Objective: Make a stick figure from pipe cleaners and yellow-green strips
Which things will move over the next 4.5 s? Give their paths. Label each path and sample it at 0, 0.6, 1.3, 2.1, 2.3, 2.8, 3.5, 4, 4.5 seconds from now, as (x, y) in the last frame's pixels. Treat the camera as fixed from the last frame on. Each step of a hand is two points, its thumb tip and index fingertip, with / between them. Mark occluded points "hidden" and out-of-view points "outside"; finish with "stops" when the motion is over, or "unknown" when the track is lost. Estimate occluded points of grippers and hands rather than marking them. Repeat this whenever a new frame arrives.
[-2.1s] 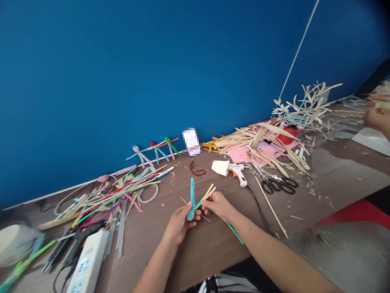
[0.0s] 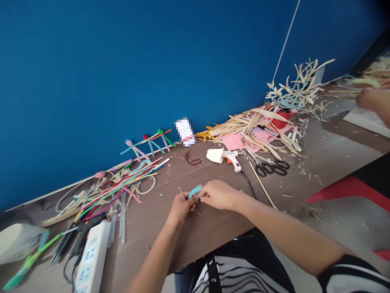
pipe cleaner figure with blue and green wrapped strips: (193, 197) (188, 200) (188, 200) (189, 200) (190, 200) (193, 198) (196, 205) (188, 198) (196, 200)
left hand: (200, 198)/(198, 200) (195, 199)/(193, 201) (194, 198)/(192, 201) (196, 200)/(196, 197) (196, 200)/(197, 197) (198, 199)/(198, 197) (198, 210)/(199, 211) (193, 197)/(194, 201) (197, 207)/(198, 208)
right hand: (203, 198)/(205, 201) (203, 194)/(203, 196) (203, 194)/(204, 197) (201, 201)/(201, 206) (199, 203)/(201, 209) (202, 201)/(199, 203) (200, 204)/(204, 206) (201, 202)/(198, 203) (200, 196)/(202, 198)

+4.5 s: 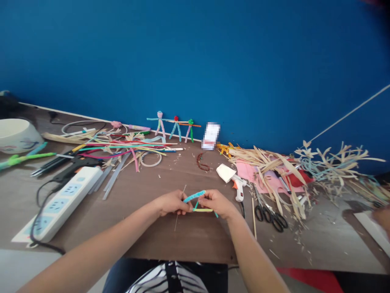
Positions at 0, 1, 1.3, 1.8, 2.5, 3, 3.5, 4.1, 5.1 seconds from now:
pipe cleaner figure with blue and green wrapped strips: (193, 203) (191, 201) (190, 199) (188, 194) (194, 188) (196, 188) (195, 179) (194, 174) (192, 176)
left hand: (193, 210)/(192, 212) (194, 206)/(192, 209) (192, 203)/(191, 206) (193, 199)/(192, 200) (192, 190)/(196, 184) (199, 193)/(203, 194) (196, 185)/(201, 185) (192, 173)/(188, 158) (197, 180)/(197, 180)
right hand: (198, 201)/(198, 204) (202, 200)/(200, 202) (201, 201)/(196, 203) (198, 203)/(195, 198) (202, 192)/(203, 196) (202, 196)/(203, 196) (196, 187)/(196, 188) (201, 179)/(200, 181) (199, 181)/(199, 182)

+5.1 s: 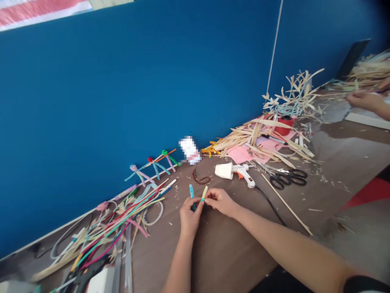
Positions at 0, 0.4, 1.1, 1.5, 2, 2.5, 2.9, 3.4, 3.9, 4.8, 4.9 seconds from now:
pipe cleaner figure with blue and green wrapped strips: (196, 201) (194, 201) (194, 204) (191, 200) (200, 208) (193, 202) (200, 207) (197, 205) (192, 202) (201, 209) (202, 210)
left hand: (202, 202)/(203, 200) (201, 203)/(201, 201) (199, 206)/(202, 205) (196, 201)/(198, 201) (205, 213)/(207, 215) (197, 203)/(199, 203) (205, 212)/(207, 214) (204, 208)/(206, 206) (197, 202)/(199, 202) (205, 214)/(208, 216) (205, 214)/(207, 214)

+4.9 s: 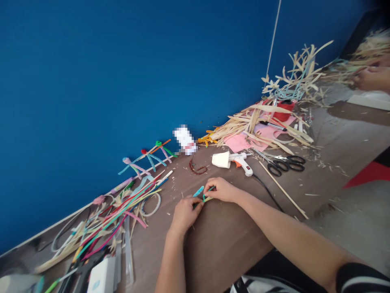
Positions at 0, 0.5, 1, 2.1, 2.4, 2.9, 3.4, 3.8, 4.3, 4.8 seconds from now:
pipe cleaner figure with blue and green wrapped strips: (199, 199) (191, 193) (195, 197) (192, 192) (195, 195) (193, 192) (195, 195) (192, 196) (192, 195) (188, 189)
left hand: (202, 203)/(204, 203) (195, 193)/(197, 191) (199, 199)/(202, 199) (195, 194)/(198, 191) (199, 196)/(201, 195) (198, 194)/(200, 190) (200, 196)/(203, 195) (185, 190)/(185, 184) (200, 195)/(199, 190) (194, 184)/(194, 184)
right hand: (206, 195)/(204, 195) (204, 195)/(202, 196) (206, 191)/(205, 192) (205, 192)/(204, 192) (205, 193)/(204, 193) (203, 189)/(202, 192) (204, 194)/(202, 192) (205, 190)/(205, 190) (202, 191)/(202, 192) (196, 183)/(195, 186)

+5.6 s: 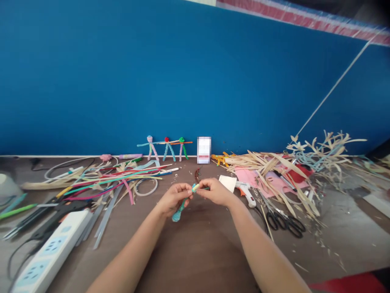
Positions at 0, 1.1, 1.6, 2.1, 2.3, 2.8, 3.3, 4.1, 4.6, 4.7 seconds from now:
pipe cleaner figure with blue and green wrapped strips: (185, 201) (183, 191) (183, 190) (184, 190) (184, 189) (188, 193) (188, 194) (183, 190) (186, 192) (186, 193)
left hand: (194, 191)/(192, 193) (190, 194)/(193, 194) (190, 192)/(193, 190) (190, 191)/(193, 190) (191, 191)/(193, 191) (196, 198)/(200, 198) (196, 201)/(196, 205) (190, 191)/(192, 190) (194, 200)/(197, 201) (194, 200)/(197, 200)

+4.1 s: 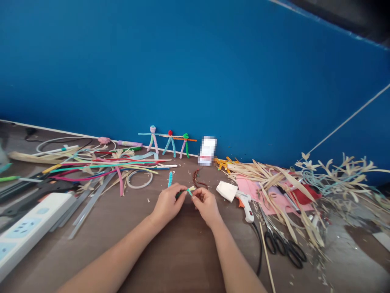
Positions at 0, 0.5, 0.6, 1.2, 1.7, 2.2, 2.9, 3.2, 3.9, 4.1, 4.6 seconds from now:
left hand: (185, 192)/(188, 192) (188, 203)/(192, 204) (188, 203)/(191, 204) (185, 195)/(187, 194) (186, 194)/(189, 193) (186, 194)/(190, 193) (186, 200)/(188, 202) (184, 198)/(189, 197) (186, 196)/(190, 192) (187, 195)/(191, 194) (189, 202)/(191, 204)

